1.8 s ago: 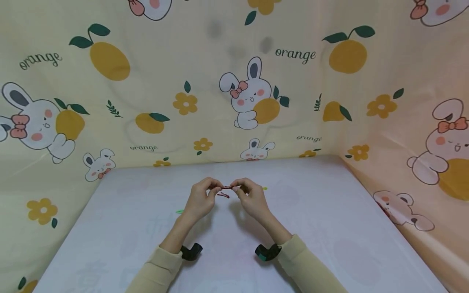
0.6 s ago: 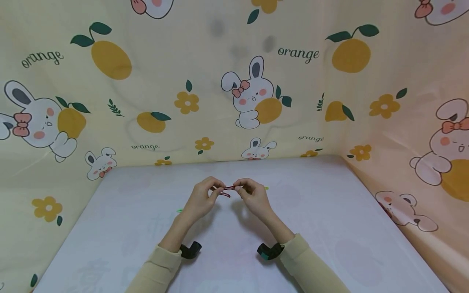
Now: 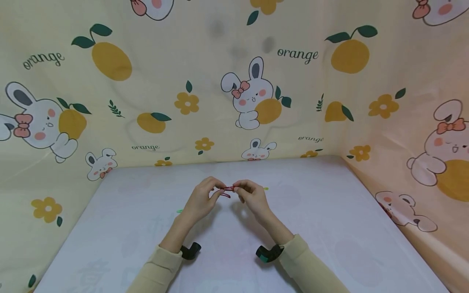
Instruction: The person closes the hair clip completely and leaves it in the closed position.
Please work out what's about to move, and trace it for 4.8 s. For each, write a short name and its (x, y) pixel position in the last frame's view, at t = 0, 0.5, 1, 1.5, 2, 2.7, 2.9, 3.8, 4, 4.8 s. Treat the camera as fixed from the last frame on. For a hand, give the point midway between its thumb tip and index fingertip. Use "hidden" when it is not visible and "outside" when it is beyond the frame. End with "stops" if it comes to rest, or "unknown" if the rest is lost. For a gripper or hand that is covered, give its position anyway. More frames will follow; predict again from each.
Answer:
red snap hair clip: (229, 189) (225, 186) (223, 186) (221, 194) (219, 202) (219, 207) stops
left hand: (229, 189) (225, 187) (223, 188) (221, 195) (220, 203) (220, 207) (220, 208) (219, 206) (220, 200) (222, 189)
right hand: (238, 187) (234, 186) (231, 186) (229, 193) (229, 203) (228, 207) (228, 208) (228, 207) (230, 202) (235, 190)

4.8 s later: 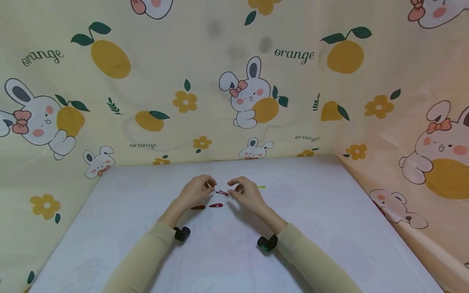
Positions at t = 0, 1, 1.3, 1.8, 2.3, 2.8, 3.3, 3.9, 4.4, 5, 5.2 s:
red snap hair clip: (222, 193) (222, 194) (222, 194) (222, 188) (223, 183) (227, 177) (229, 175) (230, 177) (230, 180) stops
left hand: (220, 187) (222, 193) (222, 193) (221, 188) (224, 184) (227, 176) (231, 175) (231, 178) (231, 181) stops
right hand: (233, 188) (230, 195) (229, 194) (230, 188) (232, 183) (236, 178) (238, 177) (239, 179) (239, 180) (237, 183) (237, 183)

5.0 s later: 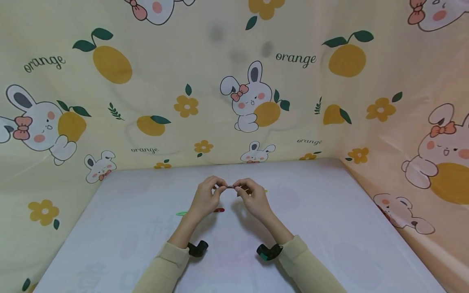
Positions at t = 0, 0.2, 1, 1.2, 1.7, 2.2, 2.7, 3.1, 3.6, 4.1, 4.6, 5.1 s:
red snap hair clip: (230, 187) (230, 187) (230, 188) (230, 189) (230, 190) (232, 189) (233, 188) (233, 188) (233, 188) (236, 196) (235, 204) (235, 207)
left hand: (230, 187) (230, 188) (230, 189) (230, 189) (231, 190) (233, 189) (234, 189) (234, 189) (234, 189) (236, 198) (236, 204) (235, 207)
right hand: (239, 187) (238, 187) (239, 189) (238, 189) (240, 190) (241, 188) (241, 187) (242, 187) (241, 188) (244, 197) (244, 205) (243, 207)

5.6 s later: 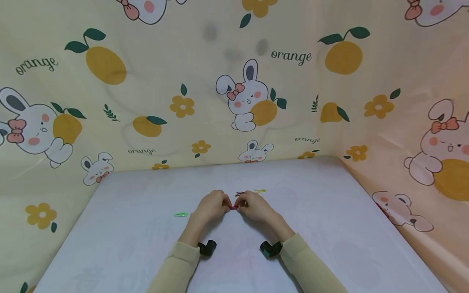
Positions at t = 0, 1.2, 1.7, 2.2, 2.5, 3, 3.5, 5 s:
red snap hair clip: (239, 194) (239, 194) (239, 194) (242, 193) (243, 193) (243, 194) (242, 192) (246, 177)
left hand: (234, 208) (234, 207) (237, 195) (241, 192) (243, 193) (242, 194) (242, 192) (246, 176)
right hand: (241, 208) (242, 207) (244, 195) (251, 188) (252, 189) (251, 193) (251, 192) (253, 178)

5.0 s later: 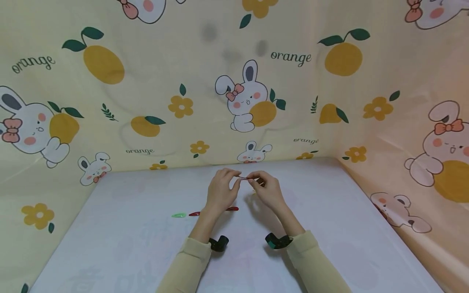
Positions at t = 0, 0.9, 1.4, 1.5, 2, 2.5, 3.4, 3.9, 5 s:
left hand: (245, 177) (244, 179) (244, 180) (244, 180) (243, 181) (242, 181) (244, 181) (247, 182) (251, 184)

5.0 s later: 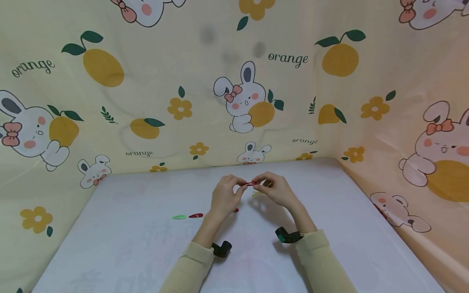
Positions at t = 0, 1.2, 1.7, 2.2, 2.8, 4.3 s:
red snap hair clip: (249, 184) (249, 204) (249, 208) stops
left hand: (251, 185) (250, 205) (249, 208) (248, 208) (249, 208) (255, 191)
right hand: (257, 185) (258, 205) (257, 208) (256, 208) (256, 205) (267, 191)

